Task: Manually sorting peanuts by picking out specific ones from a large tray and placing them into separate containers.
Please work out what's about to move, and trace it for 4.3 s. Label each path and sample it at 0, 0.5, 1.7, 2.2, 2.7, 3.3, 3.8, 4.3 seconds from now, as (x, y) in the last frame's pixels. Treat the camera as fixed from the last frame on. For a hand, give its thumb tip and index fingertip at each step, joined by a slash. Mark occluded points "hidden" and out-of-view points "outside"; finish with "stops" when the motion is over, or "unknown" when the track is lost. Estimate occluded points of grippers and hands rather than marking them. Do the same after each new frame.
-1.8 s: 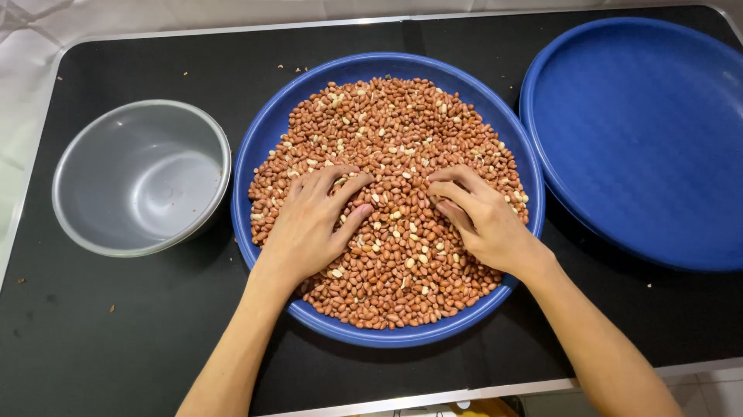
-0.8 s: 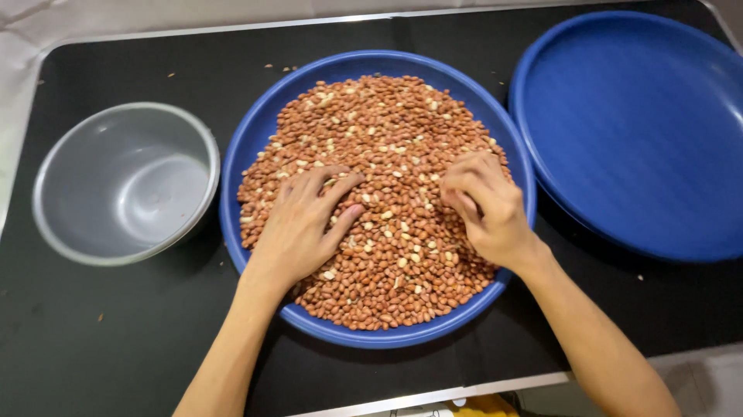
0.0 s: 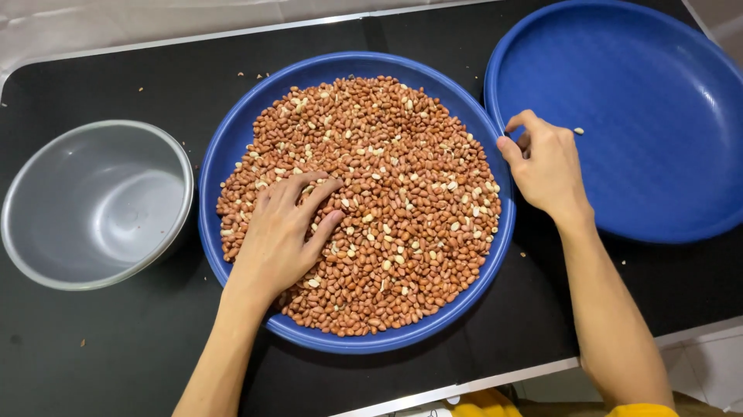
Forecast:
left hand: (340, 215)/(343, 183) (342, 222)/(351, 196) (385, 252)/(394, 236) (142, 185)/(142, 200) (284, 216)/(292, 202) (342, 243)/(361, 223) (350, 246)/(379, 237) (366, 245)/(371, 226)
right hand: (501, 138)/(508, 133) (427, 197)/(421, 196) (398, 237)/(385, 213) (396, 227)/(389, 227) (397, 220)/(387, 220) (391, 222)/(388, 228) (379, 242)/(373, 240) (385, 236)/(378, 233)

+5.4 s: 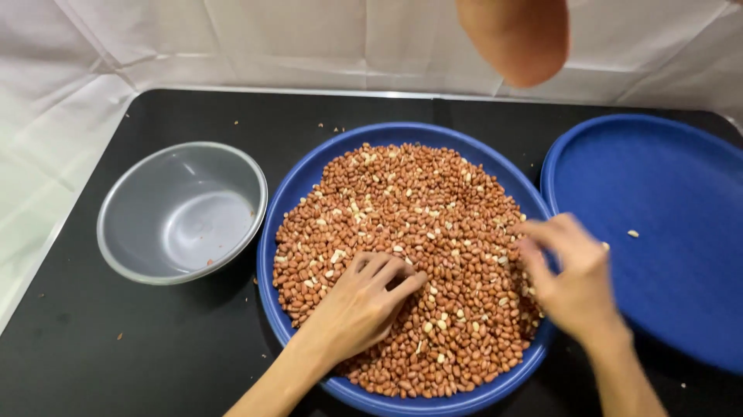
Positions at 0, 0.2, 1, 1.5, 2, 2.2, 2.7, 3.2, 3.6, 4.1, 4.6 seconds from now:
pale peeled peanut: (605, 246) (642, 259) stops
left hand: (395, 295)/(423, 279) (403, 293)/(425, 275) (410, 312)/(424, 292) (410, 311)/(423, 292) (423, 308)/(428, 294) (421, 305)/(430, 290) (420, 302)/(425, 293) (419, 298)/(419, 297) (414, 294)/(416, 297) (388, 273)/(403, 272) (213, 198)/(223, 210)
right hand: (523, 242)/(514, 233) (482, 259)/(474, 252) (446, 285)/(436, 284) (448, 281)/(444, 288) (438, 294)/(432, 300) (438, 291)/(432, 297) (433, 292)/(429, 296) (437, 292)/(431, 294) (436, 292)/(433, 295) (441, 288)/(437, 296) (439, 291)/(438, 291)

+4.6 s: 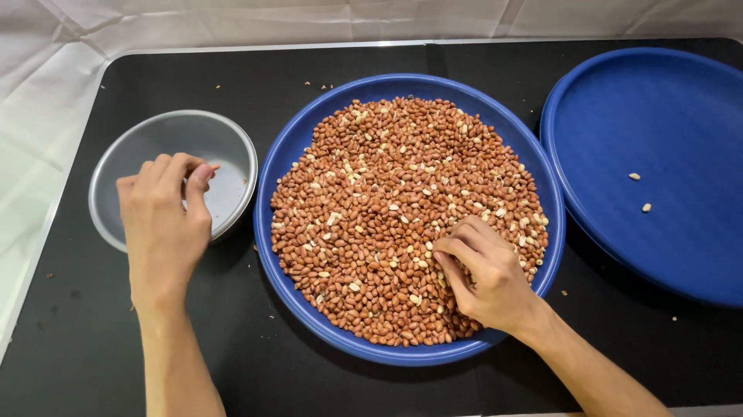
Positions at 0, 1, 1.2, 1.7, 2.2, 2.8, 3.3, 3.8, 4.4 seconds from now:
reddish-brown peanut: (215, 167) (181, 183) stops
left hand: (199, 170)/(211, 182) (344, 233)/(351, 223) (336, 222)/(345, 215) (377, 267)/(381, 243) (377, 258)/(387, 244) (362, 245)/(380, 237) (380, 249)/(391, 235) (383, 256)/(392, 230) (388, 250)/(401, 230)

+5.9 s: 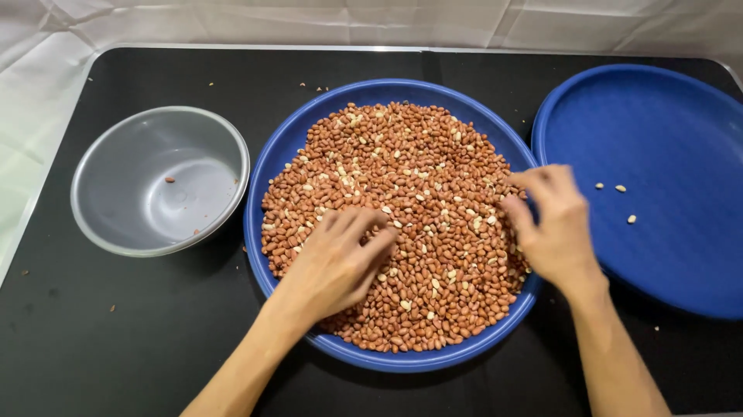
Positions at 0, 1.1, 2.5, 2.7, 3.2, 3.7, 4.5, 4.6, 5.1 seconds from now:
left hand: (384, 253)/(394, 245) (360, 220)/(357, 218) (359, 218)/(358, 217) (365, 220)/(358, 220) (402, 241)/(410, 221) (233, 169)/(237, 167) (364, 231)/(368, 211) (362, 225)/(361, 210) (346, 209)/(342, 206)
right hand: (507, 196)/(505, 186) (446, 232)/(433, 219) (419, 123)/(416, 112) (430, 135)/(428, 129) (402, 222)/(398, 223) (428, 202)/(433, 195) (396, 259)/(381, 231) (405, 249)/(392, 222) (434, 189)/(435, 189)

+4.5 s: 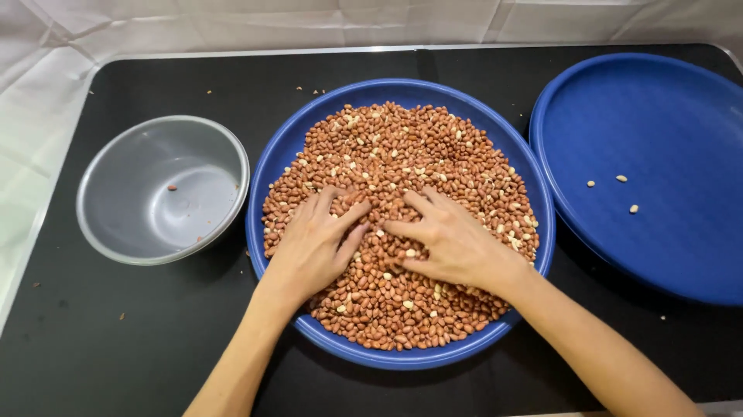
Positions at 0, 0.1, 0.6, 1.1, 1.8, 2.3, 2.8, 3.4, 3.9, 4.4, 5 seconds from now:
reddish-brown peanut: hidden hidden hidden hidden hidden hidden hidden (406, 238) hidden hidden (202, 171)
left hand: (365, 231)/(369, 211) (363, 225)/(362, 210) (346, 210)/(342, 207) (383, 253)/(397, 233) (398, 250)/(412, 238) (397, 255)/(400, 246) (403, 256)/(407, 239) (399, 251)/(405, 236) (242, 199)/(237, 201) (262, 185)/(256, 190) (360, 222)/(360, 192)
right hand: (398, 258)/(382, 231) (407, 247)/(393, 221) (433, 187)/(434, 186) (418, 206)/(416, 197) (441, 208)/(410, 186) (436, 273)/(432, 271) (414, 237)/(413, 241) (406, 242)/(411, 234) (415, 221)/(411, 227) (393, 259)/(380, 239) (412, 236)/(379, 216)

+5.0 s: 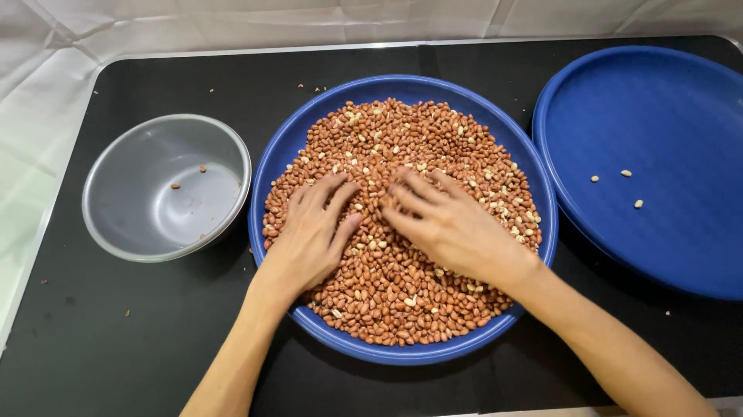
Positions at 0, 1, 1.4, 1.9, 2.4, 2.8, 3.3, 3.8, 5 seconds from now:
left hand: (361, 217)/(360, 188) (389, 263)/(396, 242) (393, 260)/(397, 252) (392, 255)/(394, 248) (393, 279)/(390, 273) (382, 258)/(389, 243) (387, 250)/(392, 240) stops
right hand: (412, 231)/(380, 211) (426, 215)/(422, 215) (418, 250)/(411, 245) (415, 261)/(409, 253) (403, 255)/(405, 258) (401, 246)/(404, 247) (398, 237)/(403, 243) (399, 236)/(402, 243) (403, 234)/(390, 239)

